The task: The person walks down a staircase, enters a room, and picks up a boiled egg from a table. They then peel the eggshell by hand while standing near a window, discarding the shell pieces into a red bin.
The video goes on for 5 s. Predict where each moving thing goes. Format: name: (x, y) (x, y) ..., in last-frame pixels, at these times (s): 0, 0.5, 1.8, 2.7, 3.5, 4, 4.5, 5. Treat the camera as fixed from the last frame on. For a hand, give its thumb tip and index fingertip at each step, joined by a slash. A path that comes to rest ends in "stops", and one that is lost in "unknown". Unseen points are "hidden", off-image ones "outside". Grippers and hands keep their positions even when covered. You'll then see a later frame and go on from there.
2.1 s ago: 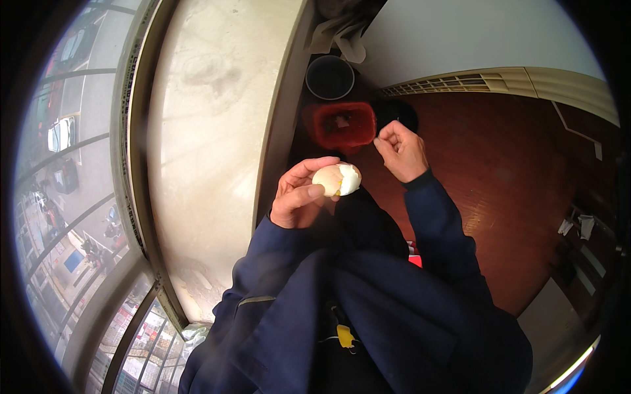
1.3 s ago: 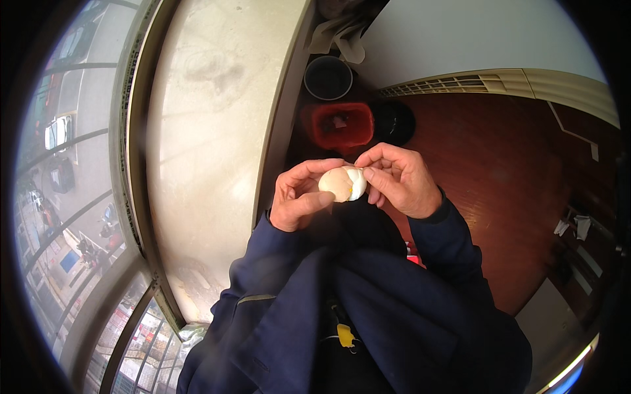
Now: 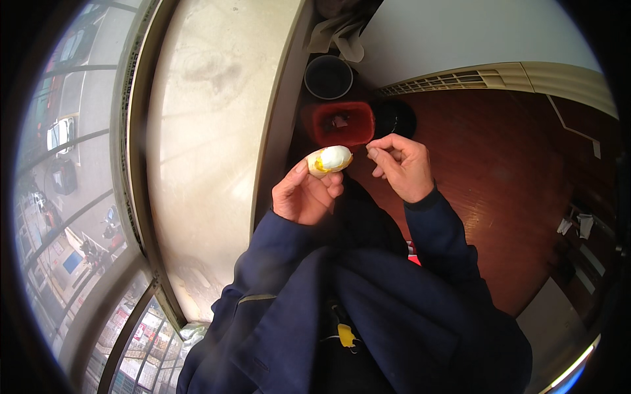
boiled egg: (329, 161) (338, 160) (341, 167) (334, 171) (336, 178) (334, 175) stops
curved eggshell piece: hidden hidden hidden (359, 170) (367, 177) (365, 178) (357, 176) (380, 150)
left hand: (298, 163)/(329, 148) (313, 168)/(334, 149) (323, 181)/(333, 152) (308, 181)/(331, 160) (307, 185)/(332, 165) (303, 169)/(321, 149) (333, 187)/(327, 145) (334, 184)/(332, 153)
right hand: (371, 150)/(368, 144) (357, 170)/(355, 152) (357, 173)/(354, 156) (355, 176)/(348, 160) (358, 178)/(350, 166) (357, 178)/(354, 165) (356, 172)/(350, 163) (372, 147)/(368, 142)

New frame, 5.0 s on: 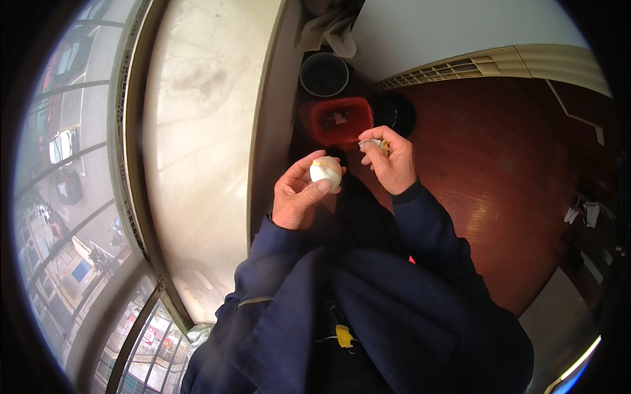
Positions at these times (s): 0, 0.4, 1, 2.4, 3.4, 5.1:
boiled egg: (325, 172) (321, 174) (334, 175) (331, 186) (335, 184) (336, 189)
curved eggshell piece: (374, 146) (365, 130) hidden hidden hidden hidden
left hand: (326, 183)/(325, 151) (321, 182)/(320, 153) (326, 184)/(332, 151) (324, 194)/(332, 166) (334, 192)/(334, 163) (335, 192)/(343, 174)
right hand: (366, 144)/(361, 139) (365, 134)/(364, 118) (359, 179)/(355, 160) (346, 188)/(346, 176) (359, 177)/(349, 170) (356, 183)/(346, 171)

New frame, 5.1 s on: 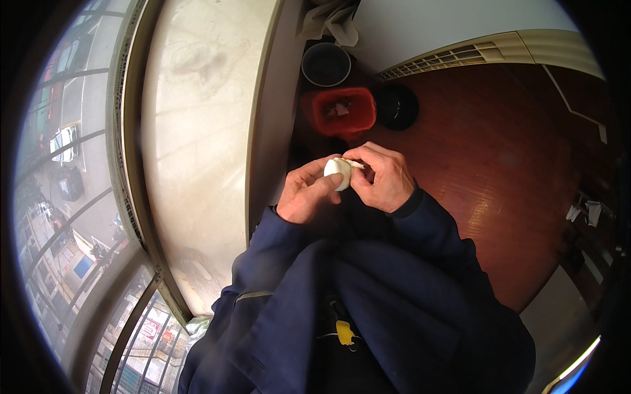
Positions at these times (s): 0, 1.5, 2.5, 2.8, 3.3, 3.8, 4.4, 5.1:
boiled egg: (337, 174) (329, 169) (325, 163) (326, 164) (331, 168) (335, 169) (328, 172) (328, 172)
long eggshell strip: (356, 164) (361, 158) (361, 159) (362, 160) (363, 156) (365, 147) (362, 118) hidden
left hand: (336, 177)/(344, 159) (333, 181)/(332, 149) (315, 164)/(323, 149) (317, 165)/(325, 151) (325, 172)/(329, 152) (330, 177)/(332, 150) (325, 180)/(325, 155) (323, 184)/(323, 153)
right hand: (358, 168)/(347, 156) (358, 162)/(353, 160) (351, 161)/(348, 156) (352, 160)/(347, 151) (354, 153)/(348, 150) (357, 149)/(350, 151) (364, 131)/(368, 112) (352, 165)/(344, 154)

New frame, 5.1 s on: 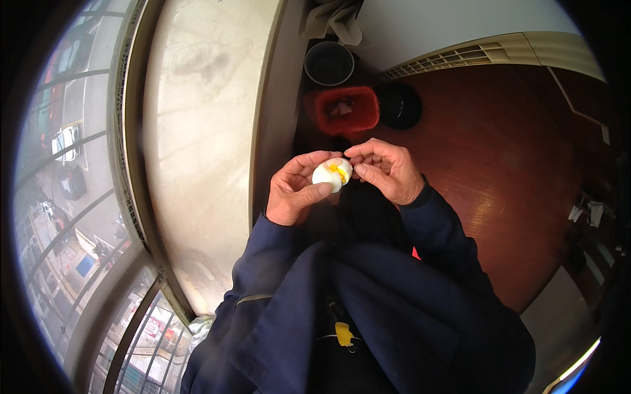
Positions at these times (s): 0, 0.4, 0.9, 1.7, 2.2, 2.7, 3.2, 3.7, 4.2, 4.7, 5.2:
left hand: (328, 186)/(328, 154) (329, 190)/(329, 156) (323, 184)/(324, 152) (328, 180)/(328, 148) (329, 182)/(329, 150) (336, 191)/(331, 149) (340, 199)/(331, 151) (319, 181)/(320, 155) (316, 175)/(325, 154) stops
right hand: (356, 166)/(348, 155) (355, 169)/(345, 160) (368, 150)/(356, 142) (378, 142)/(370, 133) (379, 140)/(375, 134) (361, 158)/(354, 151) (355, 169)/(346, 162) (348, 168)/(339, 163) (349, 172)/(346, 162) (351, 171)/(347, 160) (355, 169)/(348, 159)

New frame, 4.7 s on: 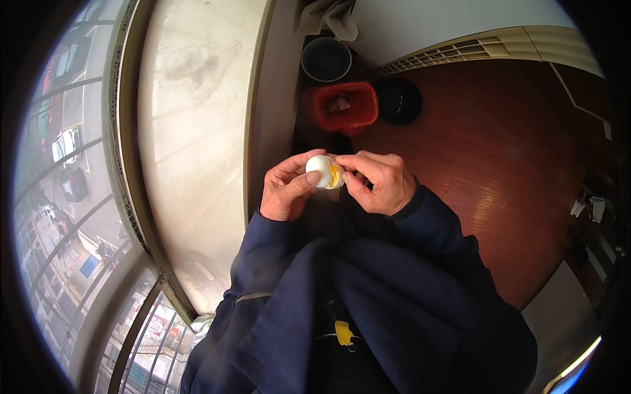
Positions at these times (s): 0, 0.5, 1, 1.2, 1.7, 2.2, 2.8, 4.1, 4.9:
large eggshell piece: hidden hidden hidden hidden hidden (342, 165) (344, 160) (351, 157) (353, 154)
right hand: (347, 171)/(342, 160) (351, 168)/(343, 159) (348, 172)/(343, 162) (348, 177)/(342, 166) (349, 175)/(344, 169) (348, 168)/(344, 168) (349, 164)/(343, 164) (352, 161)/(347, 163) (356, 156)/(349, 160)

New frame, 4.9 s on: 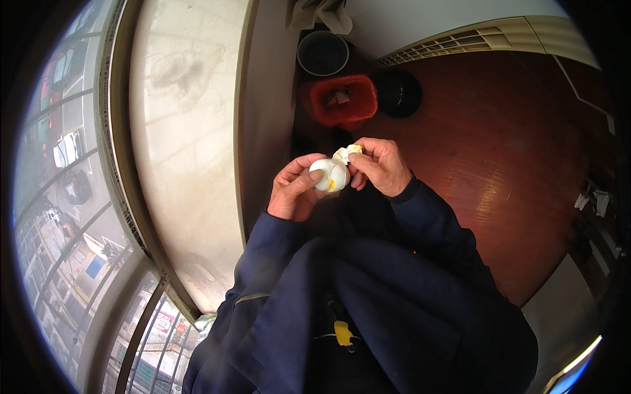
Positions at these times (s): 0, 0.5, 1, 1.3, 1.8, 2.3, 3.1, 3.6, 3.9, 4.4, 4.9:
boiled egg: (329, 174) (319, 168) (311, 169) (311, 170) (314, 163) (326, 160) (330, 166) (327, 166) (326, 169) (321, 196) (316, 223)
large eggshell piece: (348, 153) (356, 144) (360, 108) hidden hidden hidden hidden hidden hidden hidden hidden
left hand: (313, 170)/(323, 156) (300, 167)/(310, 148) (293, 167)/(303, 151) (291, 169)/(303, 149) (295, 160)/(310, 146) (295, 159)/(320, 148) (297, 168)/(318, 154) (295, 167)/(320, 153) (291, 170)/(320, 155) (287, 204)/(316, 164) (285, 236)/(318, 189)
right hand: (351, 155)/(344, 159) (356, 144)/(349, 150) (362, 113)/(360, 114) (362, 118)/(362, 112) (339, 172)/(332, 140) (341, 172)/(333, 144) (349, 179)/(337, 153) (346, 179)/(333, 154) (347, 186)/(334, 155) (342, 216)/(333, 171) (332, 239)/(333, 205)

